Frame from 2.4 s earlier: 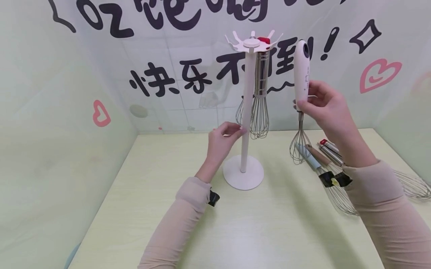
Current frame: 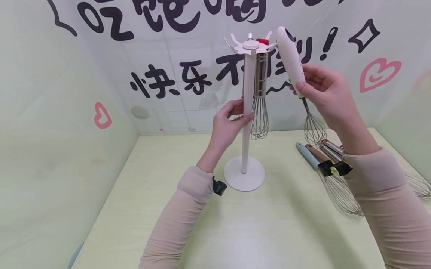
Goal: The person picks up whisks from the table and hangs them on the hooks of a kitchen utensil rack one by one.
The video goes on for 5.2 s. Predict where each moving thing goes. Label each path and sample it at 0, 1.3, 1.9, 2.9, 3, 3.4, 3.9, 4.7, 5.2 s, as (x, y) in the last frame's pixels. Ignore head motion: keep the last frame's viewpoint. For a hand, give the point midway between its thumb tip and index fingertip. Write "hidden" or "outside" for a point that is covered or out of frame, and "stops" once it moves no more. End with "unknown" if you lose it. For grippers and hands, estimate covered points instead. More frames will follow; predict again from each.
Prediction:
white-handled whisk: (298, 84) (282, 90) stops
right hand: (288, 78) (269, 90) (281, 90) (307, 121) (307, 125) (306, 138) (307, 149) (312, 158) (311, 161)

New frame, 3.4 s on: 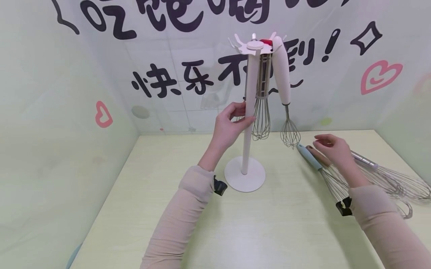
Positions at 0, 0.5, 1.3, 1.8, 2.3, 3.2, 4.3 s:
blue-handled whisk: (325, 175) (325, 175) (325, 175) (322, 171) (322, 171) (321, 171) (321, 166)
right hand: (307, 139) (308, 150) (313, 159) (311, 162) (308, 163) (309, 165) (309, 156)

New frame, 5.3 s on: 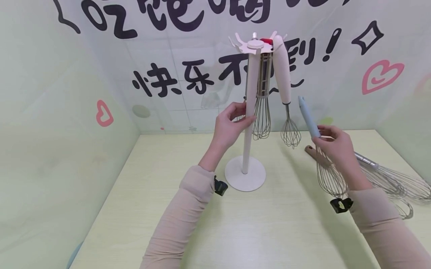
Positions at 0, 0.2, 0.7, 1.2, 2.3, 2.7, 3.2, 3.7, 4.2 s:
blue-handled whisk: (319, 144) (319, 138) (323, 128) (325, 121) (328, 105) (325, 102) (317, 103) (314, 103) (310, 103)
right hand: (307, 132) (309, 126) (312, 117) (315, 111) (318, 95) (314, 90) (306, 90) (302, 90) (298, 91)

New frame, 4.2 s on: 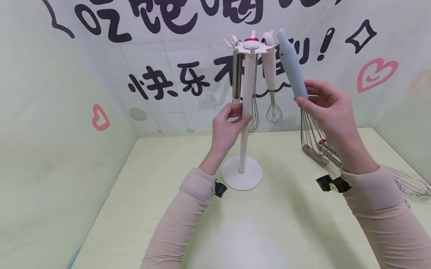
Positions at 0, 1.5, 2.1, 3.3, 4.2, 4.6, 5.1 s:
blue-handled whisk: (304, 103) (275, 103) (271, 101) (267, 99) stops
right hand: (292, 92) (263, 106) (261, 112) (275, 116) (310, 133) (318, 142) (321, 150)

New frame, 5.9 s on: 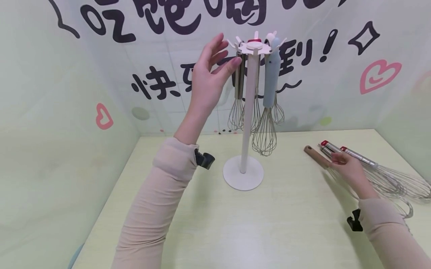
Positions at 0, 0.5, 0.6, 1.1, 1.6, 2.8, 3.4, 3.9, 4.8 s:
white utensil rack: (249, 112) (249, 112) (248, 113) (249, 112) (249, 112) (239, 109) stops
left hand: (225, 48) (231, 42) (232, 43) (233, 45) (234, 45) (231, 44) (227, 48) (225, 52) (227, 52)
right hand: (323, 159) (324, 160) (324, 160) (324, 160) (323, 161) (322, 163) (321, 164) (318, 166) (317, 167)

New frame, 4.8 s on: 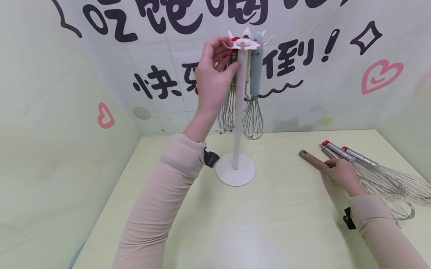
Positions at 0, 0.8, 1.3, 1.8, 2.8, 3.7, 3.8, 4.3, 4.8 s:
brown-handled whisk: (329, 170) (319, 154) (314, 137) (311, 130) (307, 114) (301, 94) (300, 92) (294, 85) (291, 86)
left hand: (228, 52) (230, 53) (229, 53) (222, 46) (218, 47) stops
right hand: (318, 167) (307, 148) (303, 127) (299, 119) (298, 107) (292, 88) (291, 86) (285, 80) (281, 80)

